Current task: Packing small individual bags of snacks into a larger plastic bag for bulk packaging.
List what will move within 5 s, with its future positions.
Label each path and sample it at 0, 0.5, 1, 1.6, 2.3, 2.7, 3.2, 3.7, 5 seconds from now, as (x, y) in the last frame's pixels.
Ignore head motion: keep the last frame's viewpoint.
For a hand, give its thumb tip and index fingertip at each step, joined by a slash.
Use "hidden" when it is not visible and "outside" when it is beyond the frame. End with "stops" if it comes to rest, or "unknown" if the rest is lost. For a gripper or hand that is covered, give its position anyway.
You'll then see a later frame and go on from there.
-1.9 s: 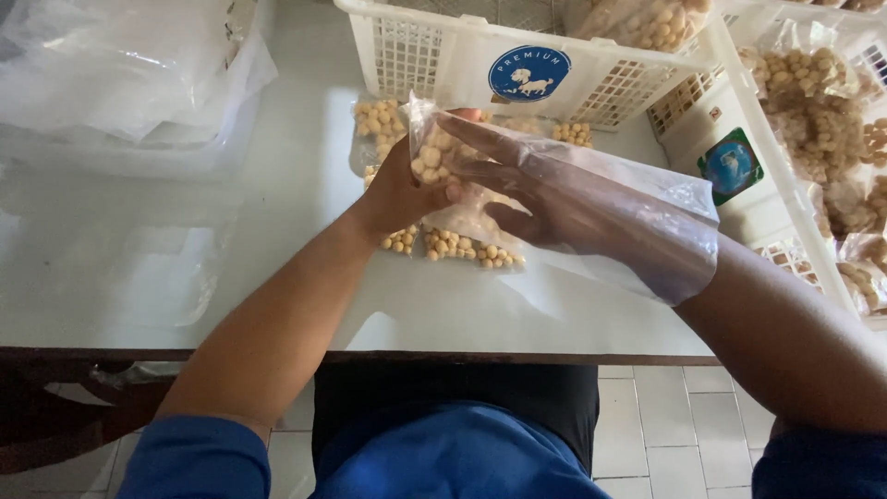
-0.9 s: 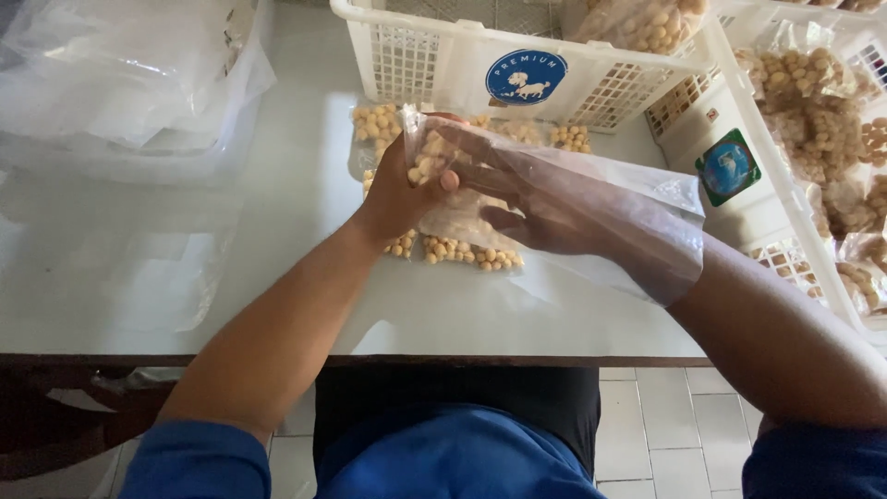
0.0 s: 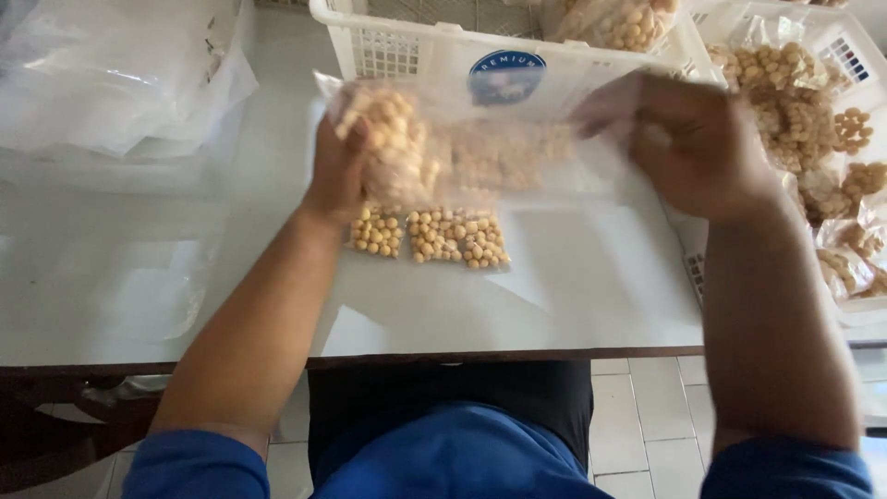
large clear plastic bag: (478, 146) (459, 111) (459, 116) (470, 124) (487, 167) (508, 181) (519, 199) (536, 206) (541, 203)
small packet of round snacks: (381, 122) (358, 109) (363, 111) (379, 116) (395, 130) (404, 139) (404, 143) hidden hidden
small packet of round snacks: (552, 143) hidden hidden (666, 123) (607, 200) (527, 205) (460, 177) (448, 168) (429, 160)
left hand: (366, 128)/(389, 93) (329, 105)/(356, 75) (338, 109)/(364, 77) (358, 116)/(381, 80) (380, 140)/(398, 98) (393, 154)/(412, 110) (402, 164)/(425, 123) (425, 184)/(439, 119) (428, 191)/(441, 136)
right hand: (606, 127)/(585, 120) (560, 150)/(559, 128) (583, 159)/(583, 156) (673, 130)/(676, 123) (641, 200)/(626, 170) (575, 228)/(541, 193) (504, 205)/(465, 159) (490, 206)/(461, 160) (501, 196)/(454, 175)

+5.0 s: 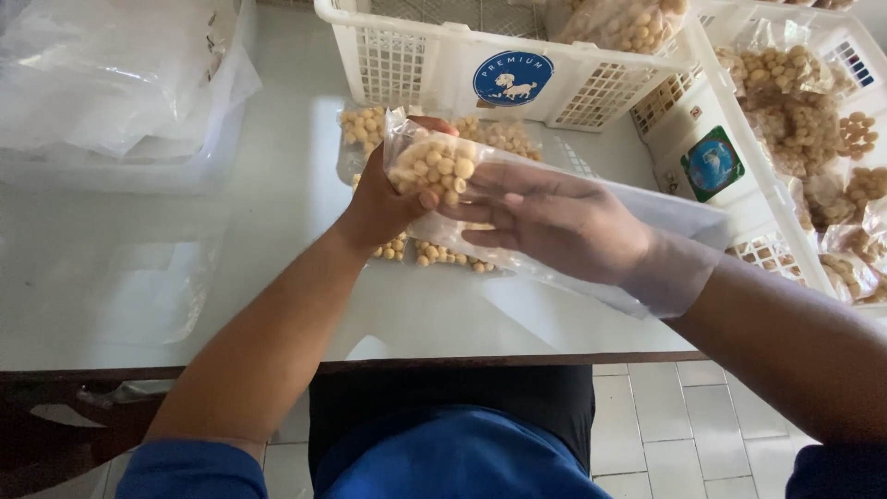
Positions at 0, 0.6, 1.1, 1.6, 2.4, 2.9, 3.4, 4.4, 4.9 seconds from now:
large clear plastic bag: (552, 211) (549, 207) (550, 208) (547, 197) (556, 204) (510, 102) (469, 78) (432, 80) (436, 81)
small packet of round snacks: (437, 165) (436, 161) (424, 164) (423, 150) (422, 155) (395, 93) (363, 74) (309, 69) (314, 68)
small packet of round snacks: (480, 259) (480, 259) (480, 259) (480, 259) (480, 259) (480, 259) (480, 259) (550, 193) (546, 196)
left hand: (436, 197)/(448, 141) (420, 184)/(440, 131) (428, 189)/(446, 138) (408, 164)/(435, 123) (420, 176)/(456, 129) (392, 142)/(426, 114) (341, 102)/(398, 101) (338, 110)/(329, 66) (341, 111)/(330, 66)
right hand: (511, 203)/(463, 182) (522, 234)/(481, 161) (498, 230)/(457, 164) (495, 218)/(449, 160) (501, 217)/(450, 163) (680, 119)/(562, 126) unknown

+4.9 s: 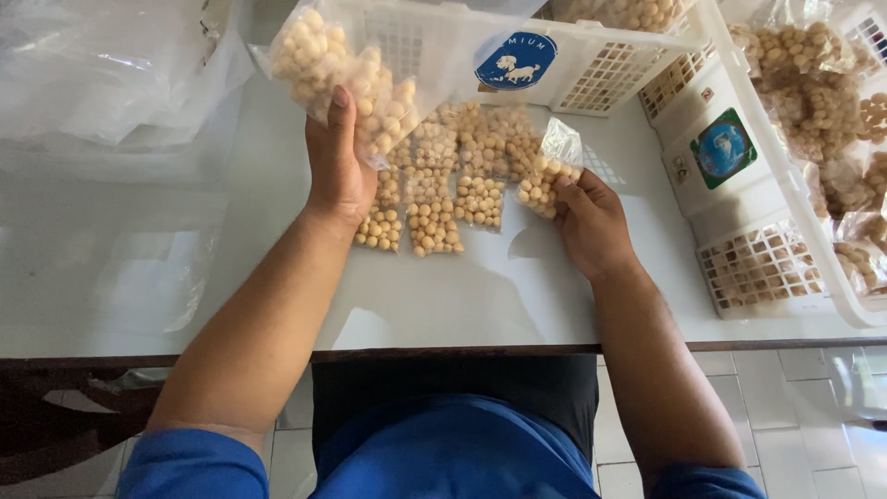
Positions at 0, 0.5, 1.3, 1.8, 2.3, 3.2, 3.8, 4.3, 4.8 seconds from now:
large clear plastic bag: (437, 62) (493, 84) (519, 105) (530, 119) (464, 77) (461, 78) (465, 84) (490, 92) (523, 106)
small packet of round snacks: (310, 50) (358, 67) (376, 77) (387, 87) (328, 49) (330, 56) (337, 62) (354, 67) (373, 78)
small packet of round snacks: (549, 180) (761, 42) (479, 135) (480, 167) (441, 101) (442, 101) (448, 109) (457, 123) (464, 141)
small packet of round snacks: (521, 151) (521, 151) (521, 151) (521, 151) (521, 151) (544, 159) (592, 114) (681, 67) (632, 111)
left hand: (338, 95)/(329, 49) (393, 128)/(379, 66) (394, 141)/(400, 70) (400, 150)/(413, 79) (342, 108)/(366, 58) (350, 104)/(354, 58) (358, 110)/(355, 56) (373, 119)/(371, 68) (389, 128)/(399, 74)
right hand: (559, 180)/(546, 167) (756, 58)/(772, 50) (692, 77)/(624, 84) (519, 167)/(485, 155) (638, 76)/(612, 43) (557, 143)/(561, 151) (607, 112)/(610, 104) (691, 88)/(715, 70) (685, 131)/(680, 105)

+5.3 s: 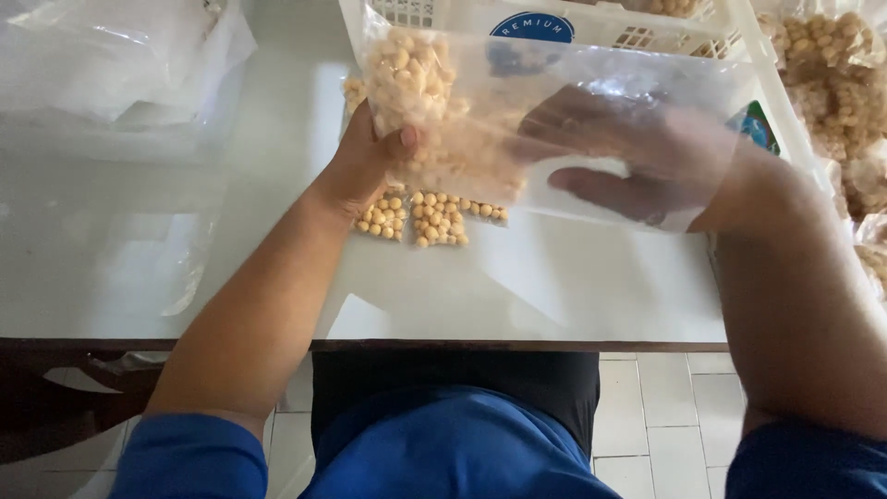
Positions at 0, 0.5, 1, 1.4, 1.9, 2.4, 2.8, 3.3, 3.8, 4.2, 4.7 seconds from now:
large clear plastic bag: (554, 128) (544, 121) (452, 55) (477, 64) (476, 63) (506, 74) (532, 94) (536, 117) (534, 115) (464, 57) (458, 51)
small packet of round snacks: (410, 72) (406, 70) (321, 28) (336, 36) (338, 35) (359, 42) (382, 52) (396, 61) (400, 64) (323, 23) (324, 19)
small packet of round snacks: (499, 132) (468, 135) (426, 60) (438, 75) (439, 78) (452, 97) (465, 127) hidden hidden hidden hidden
small packet of round snacks: (485, 205) (485, 205) (485, 205) (472, 189) (475, 192) (718, 85) (663, 136) (453, 129) (433, 131) (412, 65) (411, 63)
left hand: (414, 132)/(432, 76) (408, 127)/(437, 75) (335, 62)/(347, 28) (352, 76)/(354, 32) (356, 78)/(350, 26) (373, 88)/(383, 38) (391, 107)/(410, 49) (402, 125)/(425, 76) (406, 123)/(427, 81) (339, 73)/(367, 40) (339, 73)/(353, 27)
right hand: (557, 177)/(519, 140) (534, 166)/(490, 148) (587, 122)/(572, 118) (493, 203)/(509, 185) (493, 192)/(497, 164) (721, 105)/(771, 113) (710, 138)/(733, 120) (571, 152)/(515, 111) (520, 145)/(468, 105) (759, 10)/(762, 13) (485, 162)/(510, 160)

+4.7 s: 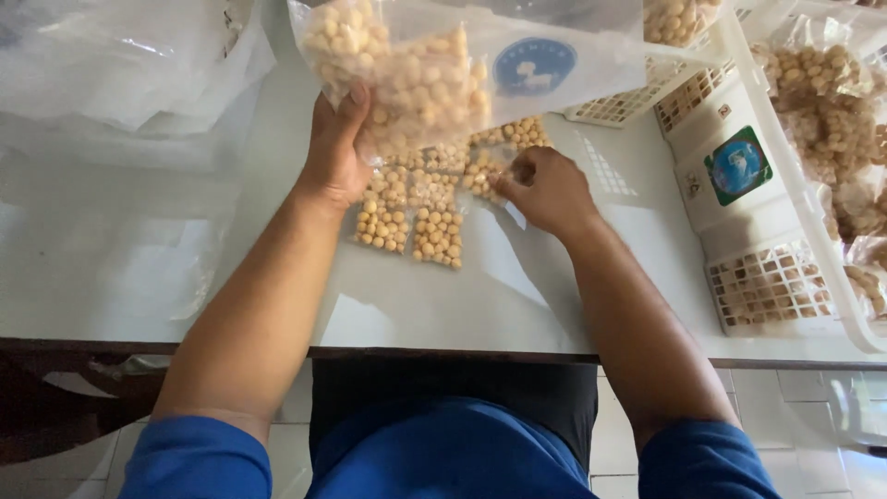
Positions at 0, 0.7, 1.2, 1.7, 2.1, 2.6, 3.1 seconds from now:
large clear plastic bag: (471, 72) (482, 75) (523, 105) (538, 121) (505, 90) (458, 70) (464, 80)
small packet of round snacks: (346, 39) (357, 42) (398, 67) (406, 74) (380, 59) (329, 34) (343, 42)
small packet of round snacks: (432, 83) (444, 90) (473, 133) hidden hidden hidden hidden
small packet of round snacks: (486, 176) (688, 85) (624, 108) (475, 114) (457, 88) (410, 46) (419, 59)
left hand: (359, 89)/(371, 46) (374, 93)/(387, 51) (412, 123)/(429, 82) (421, 136)/(441, 95) (398, 110)/(426, 95) (352, 81)/(359, 40) (365, 90)/(364, 45)
right hand: (491, 177)/(515, 175) (656, 119)/(685, 87) (679, 145)/(647, 94) (538, 135)/(498, 102) (611, 96)/(572, 79) (549, 130)/(557, 132) (536, 146)/(554, 139)

